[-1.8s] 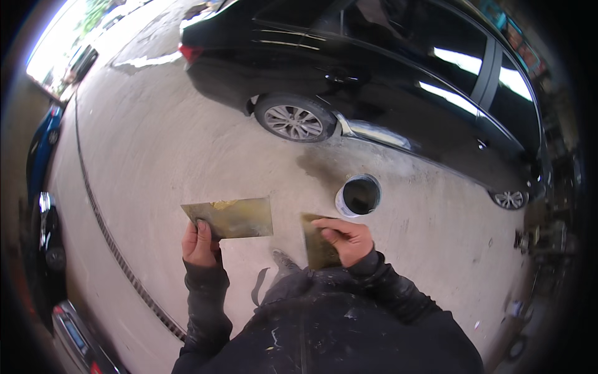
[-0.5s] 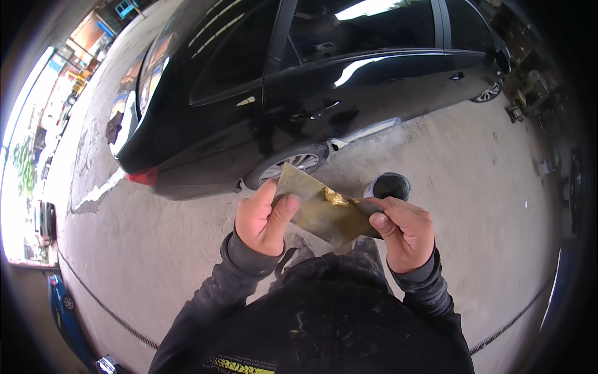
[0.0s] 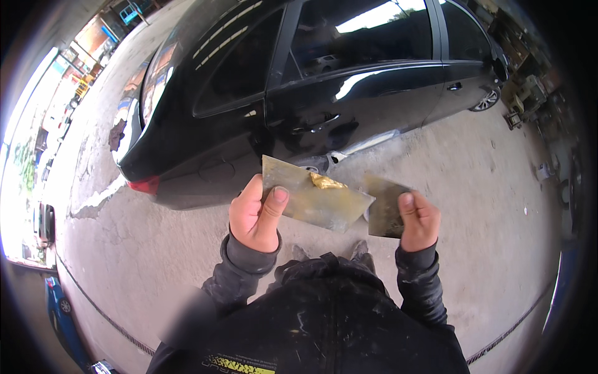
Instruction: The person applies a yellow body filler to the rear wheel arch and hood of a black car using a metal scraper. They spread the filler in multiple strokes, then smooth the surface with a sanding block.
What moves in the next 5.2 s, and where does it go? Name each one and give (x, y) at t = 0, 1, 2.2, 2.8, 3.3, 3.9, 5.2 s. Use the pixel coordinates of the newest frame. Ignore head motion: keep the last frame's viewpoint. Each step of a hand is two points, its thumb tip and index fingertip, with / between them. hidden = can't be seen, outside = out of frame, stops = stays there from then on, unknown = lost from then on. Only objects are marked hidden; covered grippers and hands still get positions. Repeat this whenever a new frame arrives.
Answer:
wide metal scraper with yellow filler: (314, 195) (347, 180) (307, 141) (327, 132) (331, 138) (329, 140) (334, 146)
small metal scraper: (387, 206) (374, 191) (353, 187) (321, 167) (334, 164) (332, 155) (329, 160)
left hand: (284, 188)/(285, 187) (338, 212)/(322, 183) (301, 126)/(296, 131) (327, 133)/(325, 120) (327, 135)/(330, 127) (329, 138)/(329, 129) (332, 144)/(331, 139)
right hand: (403, 197)/(396, 199) (374, 214)/(370, 189) (365, 187)/(364, 181) (323, 170)/(330, 153) (337, 166)/(340, 161) (324, 157)/(327, 153) (321, 162)/(324, 158)

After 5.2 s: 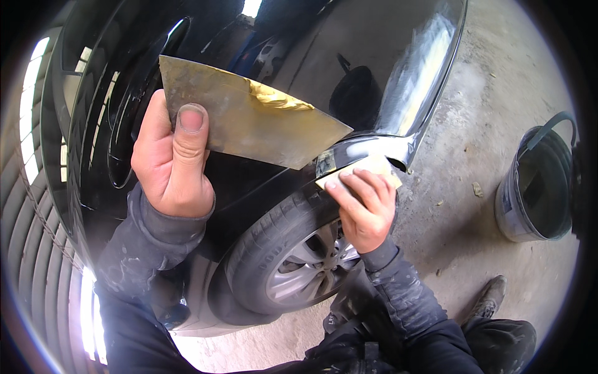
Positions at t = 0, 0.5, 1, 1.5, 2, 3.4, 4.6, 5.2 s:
wide metal scraper with yellow filler: (250, 114) (252, 114) (255, 119) (255, 122) (260, 119) (252, 120) (251, 126) (245, 125)
small metal scraper: (358, 178) (361, 154) (374, 170) (374, 151) (368, 162) (387, 162) (390, 148) (394, 160)
left hand: (190, 110)/(211, 97) (194, 110)/(213, 89) (197, 115)/(215, 94) (197, 113)/(215, 93) (202, 101)/(216, 84) (188, 100)/(208, 85) (188, 103)/(205, 84) (185, 105)/(201, 82)
right hand: (344, 198)/(335, 181) (350, 175)/(340, 154) (365, 191)/(356, 170) (368, 171)/(358, 148) (358, 182)/(351, 159) (377, 184)/(372, 162) (383, 163)/(380, 143) (393, 173)/(390, 153)

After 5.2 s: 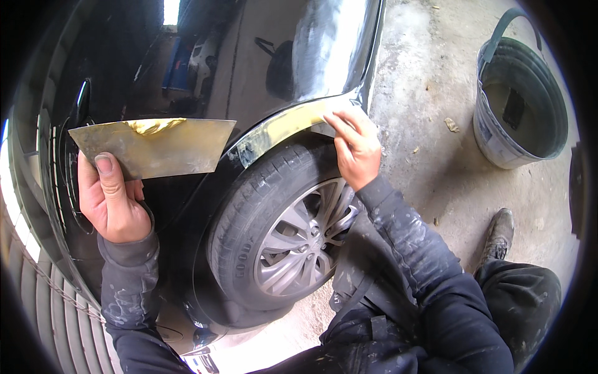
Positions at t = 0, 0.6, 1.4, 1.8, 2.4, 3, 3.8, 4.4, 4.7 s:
small metal scraper: (336, 122) (341, 108) (356, 112) (353, 105) (352, 127) (362, 107) (361, 103) (363, 132) (371, 107)
left hand: (100, 155)/(110, 128) (99, 156)/(111, 134) (99, 156)/(112, 135) (102, 157)/(112, 135) (101, 151)/(115, 130) (104, 155)/(118, 140) (102, 157)/(114, 136) (104, 154)/(117, 134) (107, 158)/(120, 141)
right hand: (341, 135)/(328, 116) (336, 125)/(326, 105) (352, 126)/(344, 107) (352, 119)/(343, 103) (347, 140)/(339, 121) (362, 113)/(355, 100) (360, 112)/(352, 100) (370, 142)/(361, 126) (373, 110)/(367, 99)

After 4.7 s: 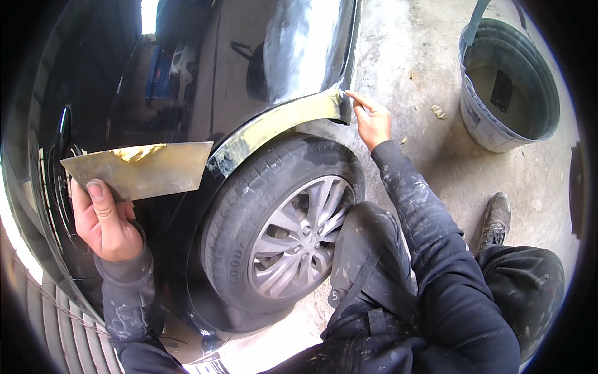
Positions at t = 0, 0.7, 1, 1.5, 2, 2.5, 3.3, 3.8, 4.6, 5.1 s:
wide metal scraper with yellow filler: (140, 170) (139, 172) (140, 172) (139, 169) (141, 166) (143, 156) (143, 160) (141, 160) (138, 172) (134, 171)
small metal scraper: (353, 101) (350, 92) (349, 107) (371, 114) (355, 128) (346, 113) (340, 113) (333, 129) (348, 88) (349, 106)
left hand: (91, 181)/(102, 163) (89, 183)/(96, 157) (89, 182)/(94, 155) (88, 179)/(97, 155) (90, 178)/(100, 153) (95, 173)/(103, 148) (91, 175)/(99, 148) (88, 176)/(97, 148) (88, 183)/(93, 156) (86, 183)/(90, 155)
right hand: (356, 104)/(348, 93) (348, 100)/(341, 90) (349, 115)/(342, 104) (371, 119)/(367, 107) (357, 108)/(355, 103) (345, 108)/(347, 109) (348, 120)/(341, 107) (345, 140)/(334, 123) (357, 104)/(344, 90) (353, 119)/(344, 106)

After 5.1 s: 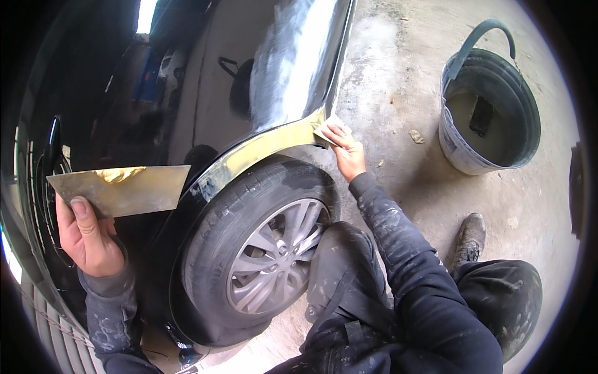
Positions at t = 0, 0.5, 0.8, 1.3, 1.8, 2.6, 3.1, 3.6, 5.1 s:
small metal scraper: (329, 130) (338, 111) (335, 107) (334, 108) (328, 119) (327, 125) (334, 140) (344, 140) (337, 140)
left hand: (75, 200)/(79, 171) (76, 204)/(82, 178) (71, 207)/(76, 182) (69, 209)/(72, 184) (72, 204)/(75, 177) (77, 197)/(83, 172) (76, 196)/(84, 171) (78, 199)/(82, 167) (80, 196)/(87, 167)
right hand: (331, 143)/(323, 130) (343, 125)/(333, 111) (344, 122)/(330, 108) (342, 124)/(329, 107) (333, 134)/(327, 115) (334, 128)/(330, 115) (343, 142)/(338, 131) (348, 124)/(344, 127) (341, 141)/(333, 129)

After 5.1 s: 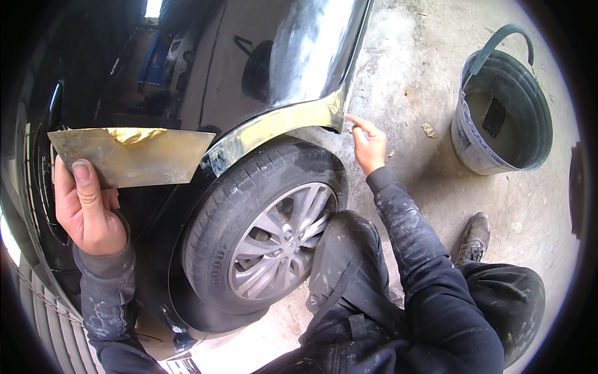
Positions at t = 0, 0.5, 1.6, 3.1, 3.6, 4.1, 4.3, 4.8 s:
wide metal scraper with yellow filler: (133, 157) (135, 154) (72, 134) (117, 130) (120, 139) (114, 157) (106, 153) (88, 195)
small metal scraper: (351, 125) (312, 131) (463, 155) hidden hidden hidden hidden hidden
black rear car door: (198, 56) (198, 56) (198, 56) outside outside outside outside outside
left hand: (77, 163)/(88, 134) (81, 158)/(96, 136) (34, 136)/(42, 133) (86, 123)/(99, 122) (90, 133)/(102, 131) (65, 156)/(78, 157) (58, 158)/(73, 162) (47, 197)/(58, 208)
right hand: (355, 126)/(348, 114) (312, 148)/(300, 130) (469, 118)/(438, 76) unknown

